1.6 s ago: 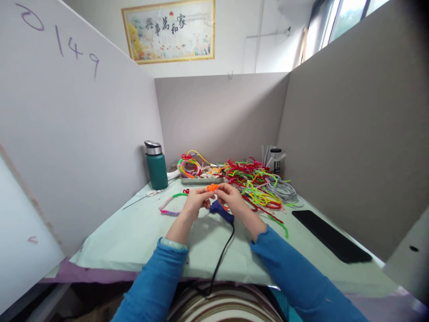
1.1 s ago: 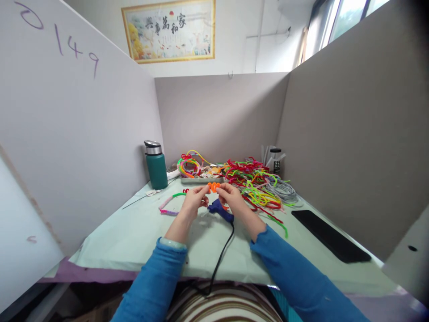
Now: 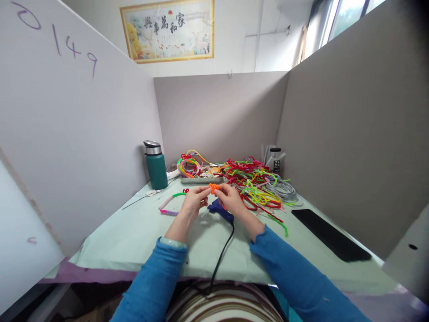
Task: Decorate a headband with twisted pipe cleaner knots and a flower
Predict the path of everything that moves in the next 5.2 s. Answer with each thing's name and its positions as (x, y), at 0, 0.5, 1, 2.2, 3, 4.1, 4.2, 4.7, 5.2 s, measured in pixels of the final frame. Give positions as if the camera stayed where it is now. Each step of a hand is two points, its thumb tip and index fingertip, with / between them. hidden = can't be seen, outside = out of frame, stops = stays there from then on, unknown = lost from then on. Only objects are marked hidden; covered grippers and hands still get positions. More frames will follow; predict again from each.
orange pipe cleaner flower: (214, 188) (214, 188) (212, 188) (210, 191) (213, 193) (214, 194) (214, 194) (214, 194) (211, 197)
left hand: (213, 190)/(211, 189) (215, 190)/(212, 190) (215, 191)/(214, 186) (213, 188)/(209, 188) (215, 191)/(214, 193) (216, 195)/(217, 195) (216, 195)/(217, 194) (217, 195)/(215, 197) (217, 201)/(214, 204)

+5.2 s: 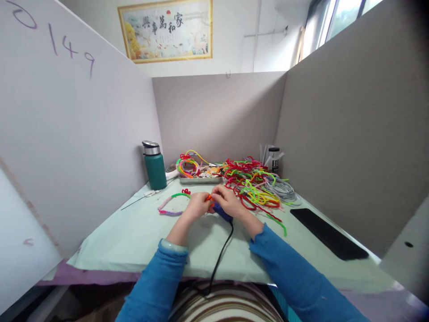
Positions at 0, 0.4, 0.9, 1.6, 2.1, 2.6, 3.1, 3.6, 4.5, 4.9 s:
left hand: (216, 201)/(214, 204) (215, 199)/(214, 200) (216, 197)/(210, 193) (214, 192)/(213, 194) stops

